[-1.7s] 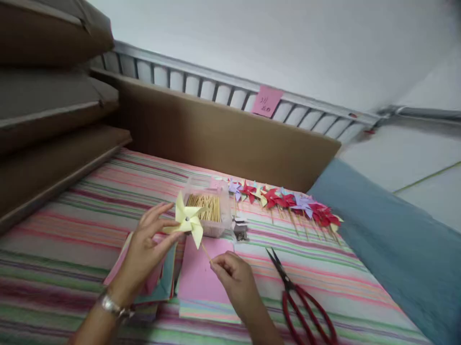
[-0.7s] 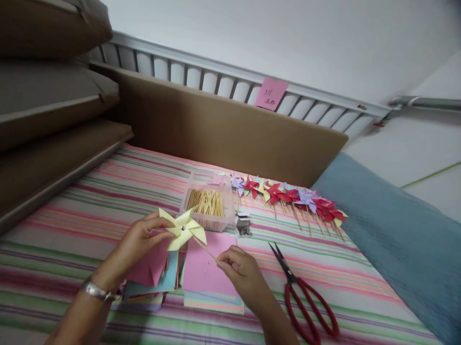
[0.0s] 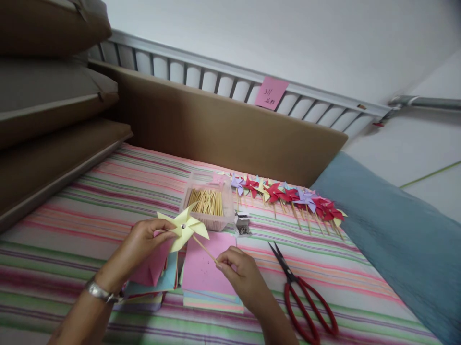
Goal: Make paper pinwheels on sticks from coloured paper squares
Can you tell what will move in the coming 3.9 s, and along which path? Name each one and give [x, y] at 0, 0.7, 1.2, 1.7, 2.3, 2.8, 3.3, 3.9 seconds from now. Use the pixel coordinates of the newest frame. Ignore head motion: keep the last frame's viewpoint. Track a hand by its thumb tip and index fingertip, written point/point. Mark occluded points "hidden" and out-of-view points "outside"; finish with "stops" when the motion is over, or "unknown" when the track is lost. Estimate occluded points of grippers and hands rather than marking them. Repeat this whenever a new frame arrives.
yellow paper pinwheel on a stick: [184, 226] [183, 239] [183, 242] [187, 239] [186, 238] [209, 210] [214, 209] [235, 234]
left hand: [177, 231]/[177, 233] [171, 227]/[176, 210] [174, 234]/[187, 220] [174, 241]/[181, 237] [178, 243]/[181, 248] [176, 229]/[175, 205] [184, 236]/[186, 217] [225, 290]/[227, 281]
right hand: [220, 262]/[219, 270] [227, 257]/[224, 264] [230, 252]/[226, 259] [233, 249]/[229, 256] [232, 252]/[227, 257] [239, 244]/[240, 250] [241, 255]/[240, 261] [272, 304]/[270, 309]

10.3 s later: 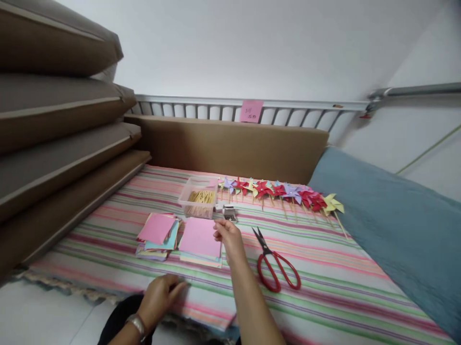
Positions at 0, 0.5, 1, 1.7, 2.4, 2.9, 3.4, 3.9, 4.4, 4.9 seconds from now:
creased pink paper square: [156, 228] [159, 227] [160, 225] [148, 222] [202, 227] [198, 219] [172, 206] [169, 203] [172, 204] [178, 208]
red-handled scissors: [271, 258] [271, 258] [271, 258] [271, 258] [271, 258] [271, 258] [266, 254] [277, 261] [271, 255] [231, 247]
left hand: [183, 280]/[177, 292] [168, 236]/[159, 225] [167, 234]/[159, 223] [149, 222]/[151, 222] [193, 214]/[196, 213] [200, 216]/[201, 215] [173, 205]/[174, 203] [169, 202]/[169, 201] [171, 203]/[173, 201] [177, 205]/[180, 204]
right hand: [216, 224]/[215, 222] [198, 244]/[194, 243] [200, 245]/[195, 245] [200, 243]/[196, 244] [216, 223]/[215, 227] [209, 224]/[209, 228] [254, 242]/[254, 243] [270, 260]/[276, 253] [260, 251]/[271, 244] [213, 244]/[216, 233]

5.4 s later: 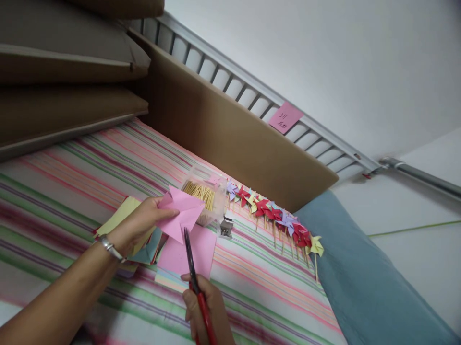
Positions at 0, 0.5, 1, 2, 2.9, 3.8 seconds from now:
creased pink paper square: [180, 214] [183, 218] [184, 220] [182, 218] [194, 275] [181, 213]
red-handled scissors: [197, 291] [196, 290] [196, 290] [194, 289] [227, 279] [206, 287]
left hand: [184, 213]/[185, 209] [185, 218]/[186, 215] [186, 218]/[188, 214] [185, 215]/[187, 211] [201, 268]/[200, 264] [187, 218]/[189, 214]
right hand: [184, 286]/[182, 278] [178, 290]/[180, 281] [179, 293]/[179, 283] [182, 293]/[181, 283] [213, 279]/[216, 257] [194, 281]/[192, 264]

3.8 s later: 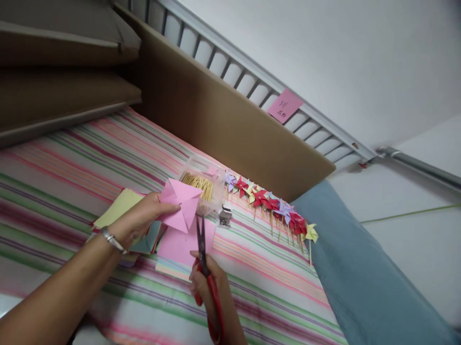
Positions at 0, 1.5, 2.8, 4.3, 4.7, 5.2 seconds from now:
creased pink paper square: [179, 204] [180, 211] [204, 258] [180, 215] stops
red-handled scissors: [205, 274] [196, 278] [237, 264] [198, 281] stops
left hand: [185, 209]/[187, 205] [183, 214]/[189, 208] [206, 254]/[209, 252] [185, 215]/[186, 209] [183, 215]/[185, 212] [185, 218]/[190, 211]
right hand: [193, 269]/[191, 253] [181, 283]/[180, 275] [223, 259]/[227, 241] [183, 287]/[183, 280] [181, 287]/[180, 278] [181, 285]/[180, 276]

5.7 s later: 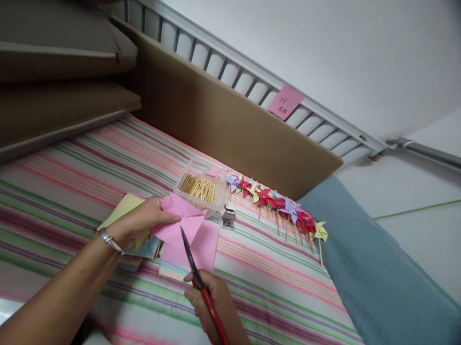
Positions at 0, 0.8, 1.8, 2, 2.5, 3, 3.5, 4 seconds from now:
creased pink paper square: [179, 220] [193, 254] [202, 235] [189, 216] [181, 211] stops
red-handled scissors: [199, 284] [240, 266] [231, 260] [221, 271] [205, 281] [203, 281] stops
left hand: [185, 220]/[189, 214] [194, 251]/[197, 245] [211, 236]/[213, 228] [195, 218]/[195, 214] [184, 213]/[188, 207] [186, 215]/[190, 208] stops
right hand: [184, 291]/[184, 284] [224, 268]/[227, 248] [218, 252]/[224, 239] [205, 264]/[207, 251] [190, 286]/[190, 278] stops

